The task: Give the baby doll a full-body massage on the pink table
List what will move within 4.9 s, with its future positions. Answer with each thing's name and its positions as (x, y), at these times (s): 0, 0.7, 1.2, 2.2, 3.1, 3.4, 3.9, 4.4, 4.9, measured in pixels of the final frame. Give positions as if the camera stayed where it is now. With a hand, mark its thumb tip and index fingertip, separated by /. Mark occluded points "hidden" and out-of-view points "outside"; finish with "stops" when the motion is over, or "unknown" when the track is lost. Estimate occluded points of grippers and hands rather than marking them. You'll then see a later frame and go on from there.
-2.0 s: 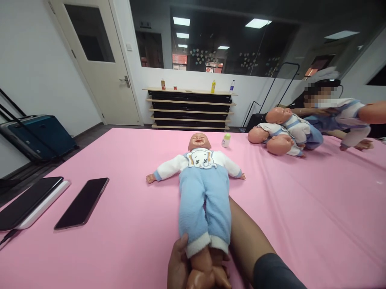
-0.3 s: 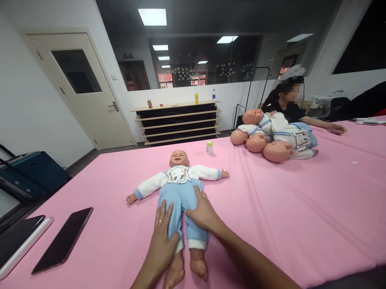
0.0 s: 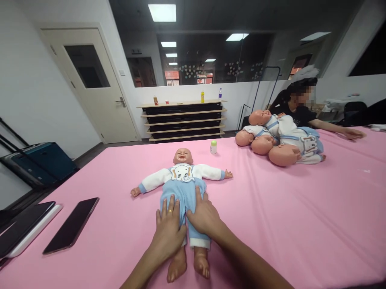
left hand: (180, 218)/(179, 198) (204, 162)/(198, 148) (166, 173)/(166, 168) (167, 172)/(166, 176) (151, 173)/(150, 179) (152, 174)/(150, 179) (148, 173)/(147, 180) stops
right hand: (191, 210)/(199, 185) (193, 205)/(194, 185) (196, 209)/(194, 186) (200, 169)/(201, 172) (218, 165)/(221, 169) (218, 165)/(220, 168) (217, 165)/(219, 169) (217, 165)/(218, 169) (208, 166)/(209, 164)

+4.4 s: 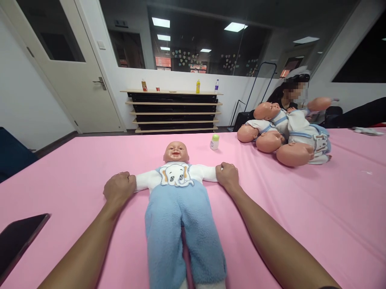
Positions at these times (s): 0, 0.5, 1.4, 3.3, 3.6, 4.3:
left hand: (131, 178)/(130, 184) (131, 178)/(131, 184) (161, 177)/(161, 170) (159, 176)/(160, 175) (160, 153)/(160, 148) (172, 150)/(172, 147)
right hand: (220, 166)/(221, 170) (212, 166)/(212, 164) (193, 174)/(190, 171) (168, 150)/(173, 146) unknown

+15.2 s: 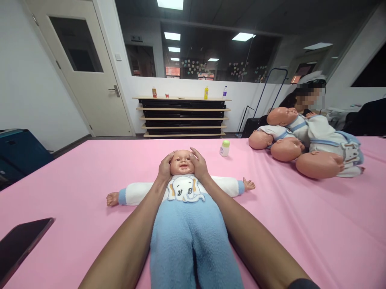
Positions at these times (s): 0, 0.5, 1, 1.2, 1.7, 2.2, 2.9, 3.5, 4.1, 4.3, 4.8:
left hand: (175, 154)/(178, 154) (174, 155)/(175, 153) (187, 163)/(179, 148) (187, 164)/(179, 149) (187, 165)/(178, 149) (180, 157)/(179, 149) (181, 157)/(179, 149) (183, 158)/(179, 149) (187, 162)/(179, 149) (184, 158)/(179, 149) (187, 164)/(178, 149)
right hand: (189, 155)/(189, 149) (180, 171)/(188, 149) (188, 158)/(192, 149) (188, 158)/(191, 149) (187, 160)/(191, 149) (182, 167)/(192, 149) (183, 165)/(192, 149) (190, 158)/(191, 149) (191, 156)/(191, 149) (188, 159)/(192, 149) (188, 158)/(191, 149)

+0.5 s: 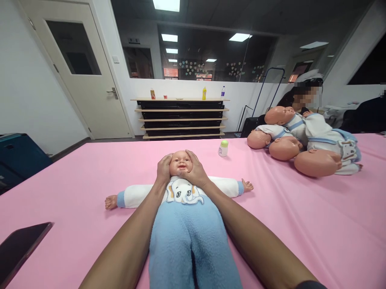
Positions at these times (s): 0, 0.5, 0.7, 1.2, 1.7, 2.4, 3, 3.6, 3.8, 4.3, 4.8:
left hand: (172, 156)/(174, 154) (186, 163)/(177, 149) (185, 165)/(177, 150) (185, 166)/(177, 150) (178, 158)/(177, 150) (179, 158)/(177, 150) (181, 159)/(178, 150) (185, 163)/(177, 150) (182, 159)/(178, 150) (186, 165)/(177, 150) (178, 158)/(177, 150)
right hand: (179, 172)/(187, 150) (187, 158)/(190, 150) (186, 159)/(189, 149) (185, 161)/(190, 149) (181, 168)/(191, 149) (181, 166)/(191, 149) (188, 158)/(190, 150) (189, 157)/(190, 149) (187, 160)/(190, 149) (186, 159)/(190, 150) (182, 166)/(191, 149)

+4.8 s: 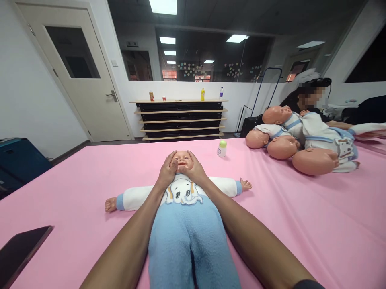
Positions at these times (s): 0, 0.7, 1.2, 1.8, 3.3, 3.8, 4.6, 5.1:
left hand: (177, 159)/(176, 151) (177, 159)/(176, 151) (180, 160)/(177, 151) (181, 161)/(176, 151) (182, 162)/(176, 151) (183, 165)/(176, 151) (183, 164)/(176, 151) (177, 159)/(176, 152)
right hand: (180, 167)/(190, 150) (181, 164)/(189, 151) (184, 162)/(189, 151) (188, 158)/(189, 151) (189, 157)/(189, 151) (184, 161)/(189, 151) (185, 160)/(189, 151) (181, 166)/(189, 150)

